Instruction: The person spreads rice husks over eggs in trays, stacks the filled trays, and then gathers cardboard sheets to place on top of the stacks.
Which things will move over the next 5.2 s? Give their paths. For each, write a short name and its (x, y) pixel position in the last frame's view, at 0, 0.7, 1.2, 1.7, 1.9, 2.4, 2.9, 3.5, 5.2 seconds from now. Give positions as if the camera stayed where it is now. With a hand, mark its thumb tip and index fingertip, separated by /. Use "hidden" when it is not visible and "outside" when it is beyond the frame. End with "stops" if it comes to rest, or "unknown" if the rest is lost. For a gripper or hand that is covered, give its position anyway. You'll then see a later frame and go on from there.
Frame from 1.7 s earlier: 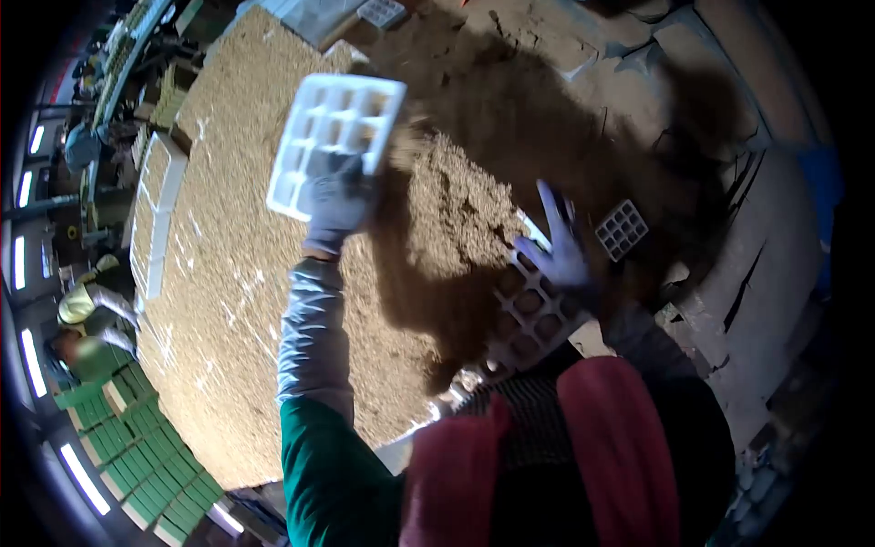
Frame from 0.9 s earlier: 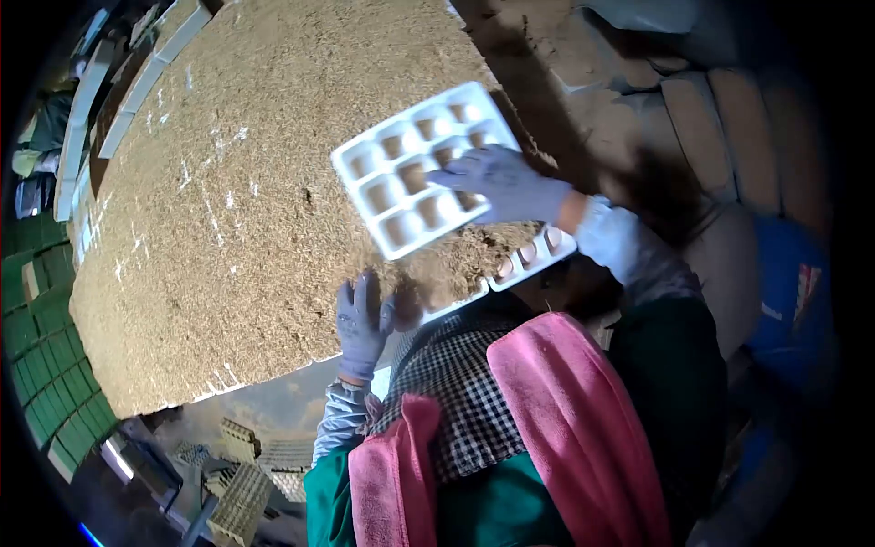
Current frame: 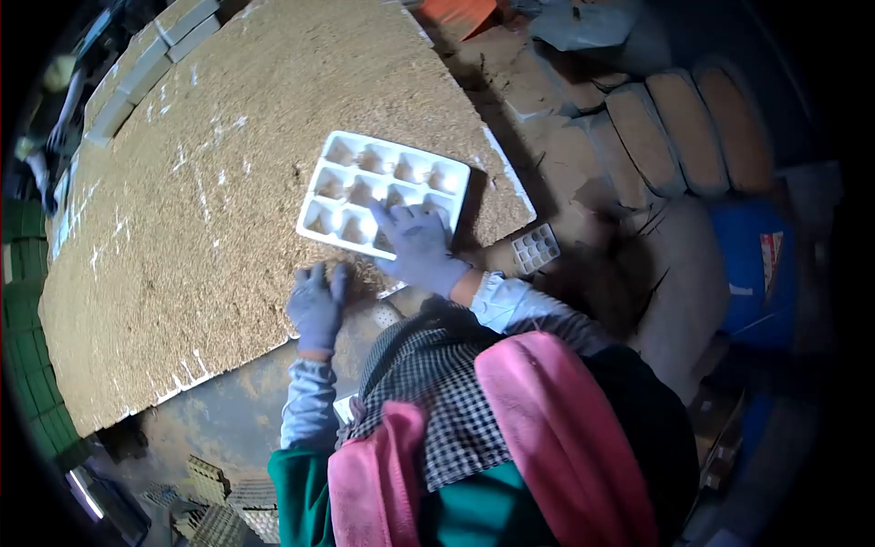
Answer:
white foam egg tray: (384, 196) (433, 179) (244, 212) (559, 182) (447, 221) (589, 270) hidden hidden hidden
row of husk-filled foam trays: (424, 232) (424, 232) (424, 232) (424, 232) (424, 232) (424, 232) (394, 236) (384, 242) (200, 274)
row of husk-filled foam trays: (390, 137) (390, 137) (390, 137) (390, 137) (390, 137) (390, 137) (390, 137) (390, 137) (338, 144)
left hand: (344, 273)/(325, 268) (322, 285)/(309, 275) (249, 355)/(224, 354) (463, 269)/(455, 229) (371, 298)/(354, 273) (315, 353)/(314, 346) (330, 308)/(310, 301) (305, 304)/(318, 297) (268, 207)/(273, 205)
right hand: (382, 261)/(377, 203) (429, 243)/(434, 183) (280, 247)/(250, 224) (562, 233)/(566, 188) (452, 279)/(446, 235) (558, 303)/(564, 282) (520, 204)/(508, 195) (521, 198)/(502, 201) (451, 100)/(451, 104)

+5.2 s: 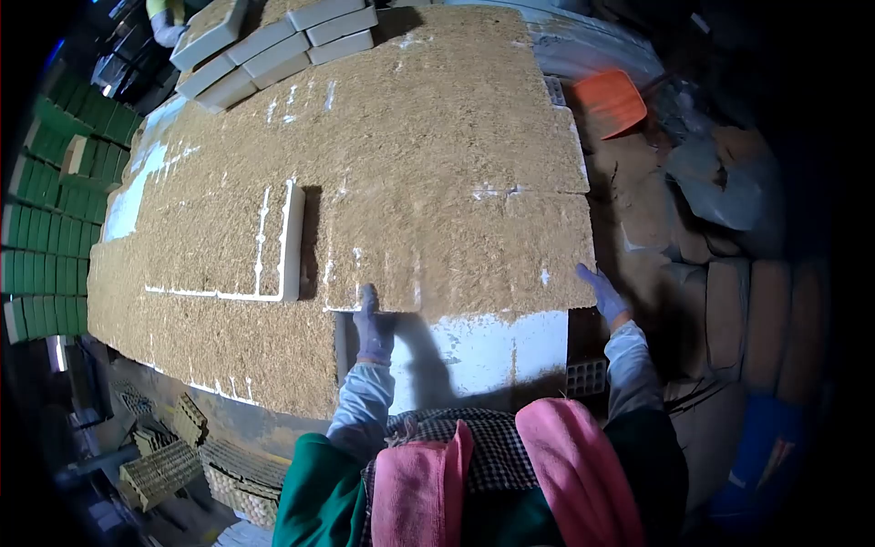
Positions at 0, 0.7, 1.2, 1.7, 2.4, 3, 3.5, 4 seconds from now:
row of husk-filled foam trays: (458, 253) (308, 245) (220, 227) (252, 275) stops
row of husk-filled foam trays: (458, 157) (458, 157) (458, 157) (467, 165) (473, 179) (230, 218) (214, 222) (181, 236)
left hand: (368, 294)/(373, 288) (183, 298)/(195, 286) (138, 271)/(138, 268) (365, 189)/(382, 188) (399, 180)/(397, 179) (125, 268)/(139, 251) (125, 290)/(143, 286) (231, 427)/(235, 427)
right hand: (582, 270)/(579, 264) (450, 307)/(453, 289) (250, 250)/(303, 236) (585, 200)/(588, 185) (597, 246)/(591, 240) (340, 270)/(377, 239) (278, 274)/(298, 244) (423, 302)/(416, 291)

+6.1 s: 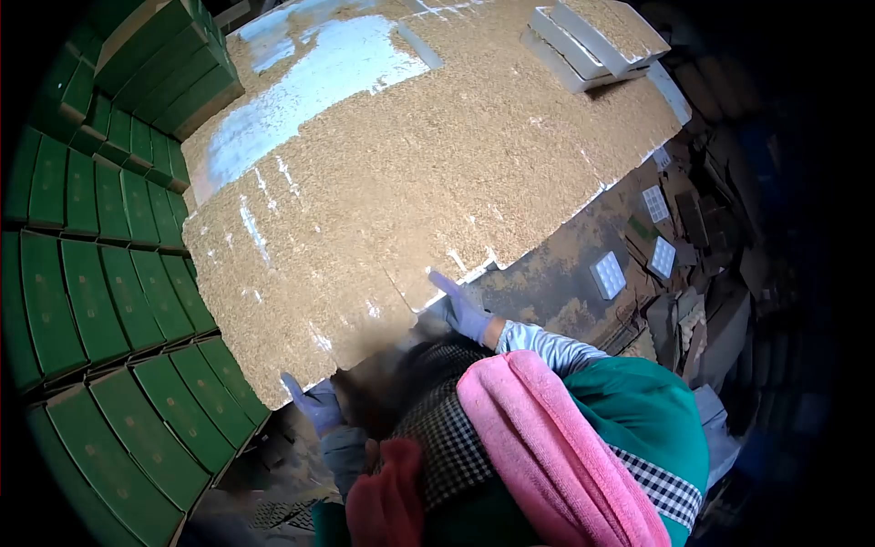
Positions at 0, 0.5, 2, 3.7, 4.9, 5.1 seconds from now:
row of husk-filled foam trays: (349, 308) (392, 282) (609, 176) stops
row of husk-filled foam trays: (294, 226) (294, 226) (294, 226) (600, 122) (584, 112) (584, 112)
row of husk-filled foam trays: hidden hidden (482, 172) hidden (455, 194) (459, 178)
left hand: (280, 376)/(291, 355) (294, 405)/(298, 375) (344, 251)/(350, 253) (503, 199)/(496, 181) (400, 133)/(387, 147) (411, 122)/(392, 144)
right hand: (434, 290)/(432, 280) (483, 296)/(468, 281) (511, 191)/(498, 196) (659, 180)/(644, 170) (573, 231)/(558, 239) (541, 228)/(522, 239)

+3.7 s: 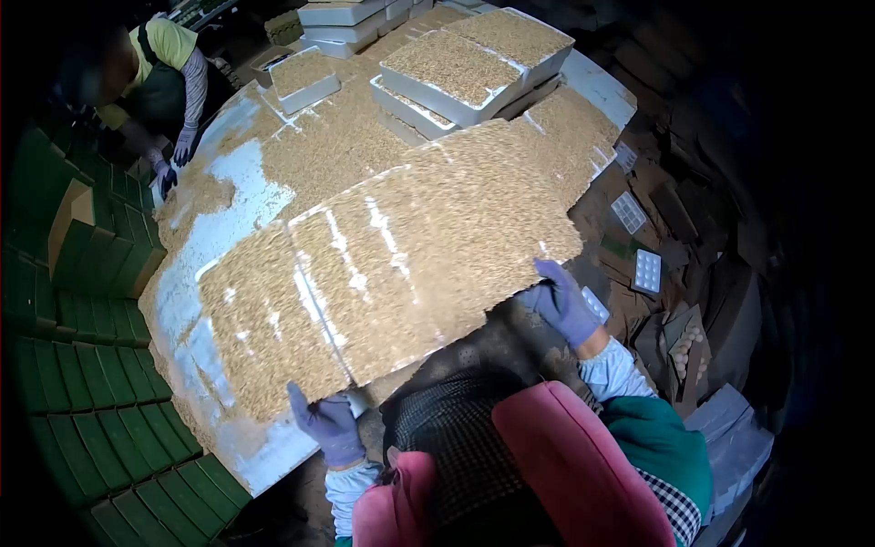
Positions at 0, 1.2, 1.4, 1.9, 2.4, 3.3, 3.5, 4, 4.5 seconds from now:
row of husk-filled foam trays: (390, 260) (427, 209) stops
row of husk-filled foam trays: hidden (342, 321) (331, 314) (324, 310) (439, 219) (520, 163) stops
left hand: (288, 392)/(294, 365) (265, 288)/(270, 294) (274, 272)/(275, 289) (252, 290)/(248, 284) (279, 240)/(297, 230) (244, 410)/(224, 438) (203, 409)/(187, 430) (194, 313)/(184, 310) (165, 304)/(158, 320)
right hand: (533, 277)/(511, 267) (452, 348)/(442, 356) (409, 356)/(397, 367) (420, 369)/(417, 359) (611, 258)/(583, 245) (348, 408)/(331, 391) (293, 413)/(275, 399) (256, 367)/(246, 352) (252, 354)/(244, 347)

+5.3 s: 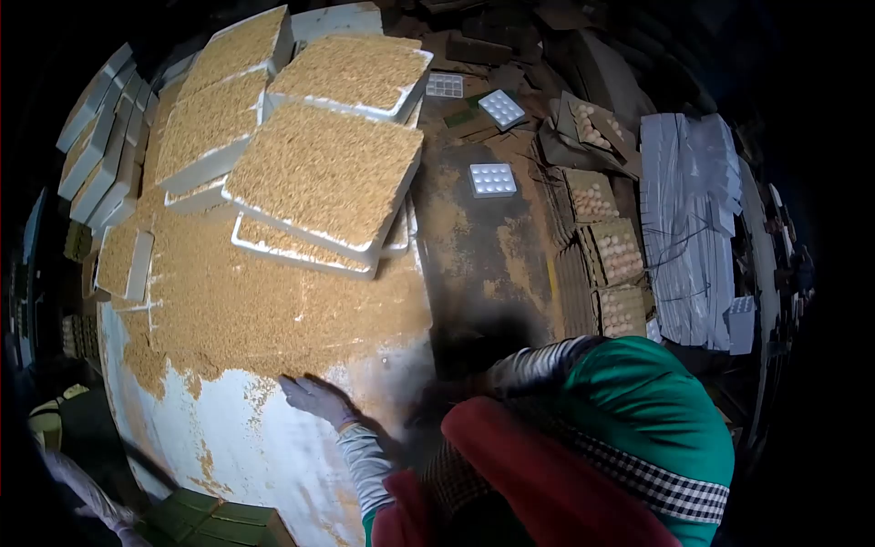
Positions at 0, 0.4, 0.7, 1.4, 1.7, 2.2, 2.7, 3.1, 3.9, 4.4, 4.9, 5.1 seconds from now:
white foam egg tray: (502, 108) (502, 108) (502, 108) (502, 108) (502, 108) (496, 113) (414, 75) stops
flattened green and brown cartons: (469, 116) (469, 116) (469, 116) (469, 116) (469, 116) (469, 116) (483, 128) (473, 105) (461, 87) (465, 86) (467, 79) (468, 78)
left hand: (300, 385)/(282, 385) (368, 380)/(341, 384) (429, 317)/(418, 324) (433, 108)/(429, 112) (440, 86)/(433, 88) (456, 97)/(446, 98) (454, 92)/(446, 93) (459, 91)/(451, 93) (470, 64)/(465, 66) stops
right hand: (428, 420)/(420, 420) (571, 251)/(566, 251) (531, 204)/(525, 208) (537, 112)/(540, 120) (519, 97)/(524, 100) (513, 119)/(517, 119) (515, 108)/(532, 117) (497, 88)/(502, 87) (520, 79)/(530, 71) (529, 70)/(528, 68) (516, 74)/(520, 73) (508, 79)/(515, 80)

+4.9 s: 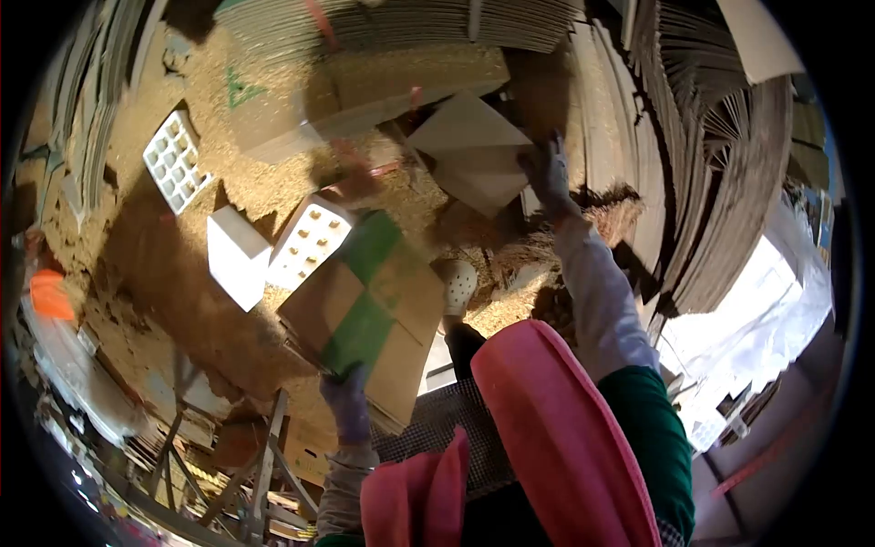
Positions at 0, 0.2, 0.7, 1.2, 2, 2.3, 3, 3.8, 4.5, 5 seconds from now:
flattened green and brown cartons: (364, 312) (363, 312) (320, 403) outside outside outside outside hidden hidden hidden
bunch of small cardboard sheets: (472, 148) (455, 167) (561, 365) (173, 506) outside outside outside hidden hidden hidden
left hand: (363, 369)/(348, 354) (362, 362)/(349, 349) (335, 464)/(315, 446) outside outside outside outside (347, 541)/(339, 531) (88, 443)/(72, 422) unknown
right hand: (520, 162)/(534, 148) (490, 178)/(514, 156) (579, 412)/(591, 392) outside outside outside outside outside outside/(393, 503) (52, 245)/(174, 221)

